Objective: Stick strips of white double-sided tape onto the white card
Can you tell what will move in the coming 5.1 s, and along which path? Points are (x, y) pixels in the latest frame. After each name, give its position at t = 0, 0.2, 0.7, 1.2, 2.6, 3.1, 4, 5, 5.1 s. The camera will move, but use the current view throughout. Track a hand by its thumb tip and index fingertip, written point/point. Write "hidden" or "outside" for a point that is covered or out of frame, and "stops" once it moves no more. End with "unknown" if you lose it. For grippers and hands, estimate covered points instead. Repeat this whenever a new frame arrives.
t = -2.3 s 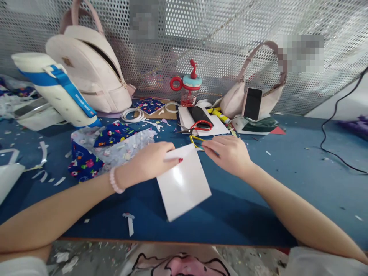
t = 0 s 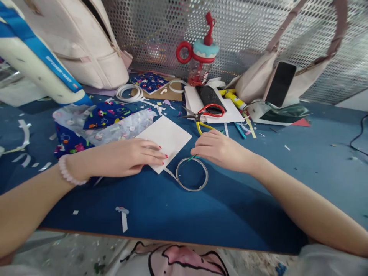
white card: (163, 143) (163, 143) (163, 143) (163, 143) (163, 143) (163, 143) (163, 143) (157, 150) (157, 151)
thin roll of white double-sided tape: (191, 174) (191, 174) (191, 174) (191, 174) (191, 174) (191, 174) (192, 169) (257, 153) (255, 152)
green craft knife: (198, 156) (192, 155) (175, 155) (173, 156) (174, 157) (182, 156) (233, 159) stops
left hand: (144, 163)/(166, 165) (146, 165)/(166, 166) (163, 165)/(164, 168) (162, 164)/(163, 167) (162, 166)/(163, 167) (162, 166)/(162, 167) (160, 174)/(169, 168) unknown
right hand: (196, 154)/(192, 156) (183, 154)/(182, 156) (180, 153)/(178, 155) (178, 153)/(176, 155) (180, 152)/(177, 154) (190, 151)/(183, 151) (181, 185)/(187, 186) (232, 184)/(245, 200) (237, 175)/(248, 192)

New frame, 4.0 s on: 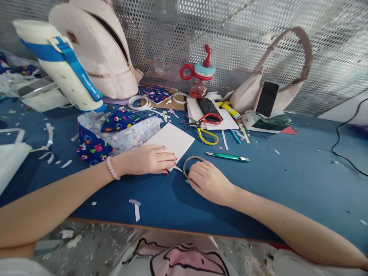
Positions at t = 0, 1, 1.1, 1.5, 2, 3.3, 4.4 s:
white card: (170, 146) (167, 150) (167, 150) (166, 154) (185, 190) (190, 185) (190, 185)
thin roll of white double-sided tape: (195, 169) (250, 150) (248, 151) (246, 134) (204, 163) (208, 157) (210, 156)
right hand: (187, 180)/(191, 182) (229, 171)/(240, 184) (233, 166)/(243, 179) (248, 143)/(248, 150) (201, 178)/(205, 181) (200, 162)/(202, 164) (202, 160)/(203, 162)

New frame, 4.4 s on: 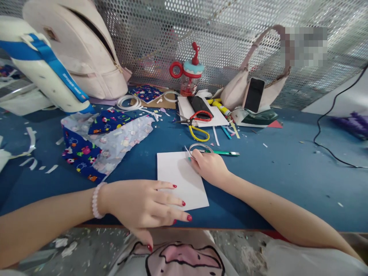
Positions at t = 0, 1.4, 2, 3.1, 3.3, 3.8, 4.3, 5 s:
thin roll of white double-sided tape: (201, 153) (201, 144) (200, 148) (218, 156) stops
left hand: (161, 253)/(186, 244) (188, 165)/(186, 167) (179, 152)/(178, 155) (164, 163)/(161, 169) (164, 163)/(163, 167) (162, 162)/(162, 167) (159, 158)/(159, 163) (155, 156)/(159, 155)
right hand: (193, 157)/(195, 159) (195, 152)/(198, 154) (193, 157)/(198, 159) (203, 160)/(208, 157) (188, 163)/(186, 159) (173, 162)/(171, 161) stops

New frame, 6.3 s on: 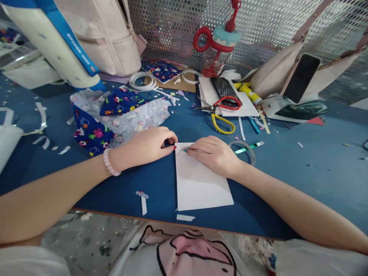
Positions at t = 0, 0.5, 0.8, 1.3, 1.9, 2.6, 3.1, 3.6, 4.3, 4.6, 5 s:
thin roll of white double-sided tape: (241, 154) (241, 154) (241, 154) (241, 154) (241, 154) (232, 152) (252, 164) (263, 164) (259, 162) (253, 158) (249, 158)
left hand: (173, 147)/(175, 145) (175, 147)/(175, 145) (175, 149)/(174, 145) (175, 150)/(174, 145) (176, 149)/(175, 144) (180, 149)/(185, 154) (180, 149)/(187, 154) (181, 150)/(190, 155) (180, 149)/(185, 154) (179, 148)/(187, 153) (180, 147)/(189, 152)
right hand: (193, 153)/(187, 154) (192, 154)/(187, 153) (192, 153)/(188, 154) (192, 153)/(187, 154) (193, 154)/(187, 154) (219, 155)/(222, 154) (227, 152)/(232, 159) (234, 155)/(239, 157) (228, 150)/(243, 154) (225, 150)/(239, 151) (223, 150)/(235, 152)

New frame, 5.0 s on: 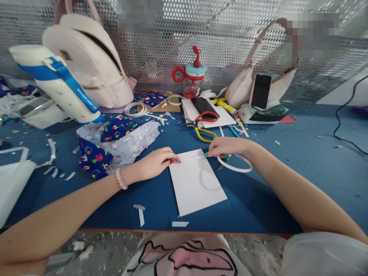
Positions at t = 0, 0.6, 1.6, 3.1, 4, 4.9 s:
white card: (195, 182) (195, 182) (199, 180) (203, 197) stops
thin roll of white double-sided tape: (235, 161) (234, 160) (234, 161) (225, 171) (223, 168) (223, 167)
left hand: (171, 160)/(180, 163) (170, 161)/(185, 160) (172, 167)/(181, 162) (175, 192)/(181, 186) (179, 193)/(185, 182) (180, 192)/(191, 177)
right hand: (207, 157)/(218, 157) (207, 156)/(218, 156) (206, 156)/(218, 155) (202, 165)/(204, 165) (201, 161)/(201, 162) (199, 158)/(200, 161)

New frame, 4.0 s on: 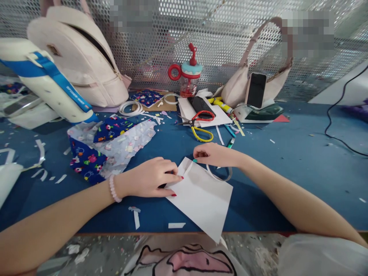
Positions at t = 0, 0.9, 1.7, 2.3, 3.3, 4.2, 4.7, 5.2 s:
white card: (199, 198) (199, 198) (199, 198) (199, 198) (197, 185) (195, 188) (187, 171) (162, 139)
thin roll of white double-sided tape: (219, 168) (219, 166) (219, 165) (218, 165) (222, 164) (220, 168) (218, 160) (215, 154)
left hand: (175, 194)/(181, 182) (176, 192)/(187, 178) (176, 190)/(187, 180) (177, 192)/(189, 180) (175, 173)/(178, 147) (171, 178)/(182, 161) (172, 167)/(173, 152) (130, 156)/(139, 159)
right hand: (198, 161)/(197, 162) (195, 158)/(197, 161) (194, 157)/(196, 158) (194, 157)/(196, 157) (195, 150)/(199, 151) (198, 161)/(200, 158) (195, 145)/(201, 151) (198, 155)/(193, 152)

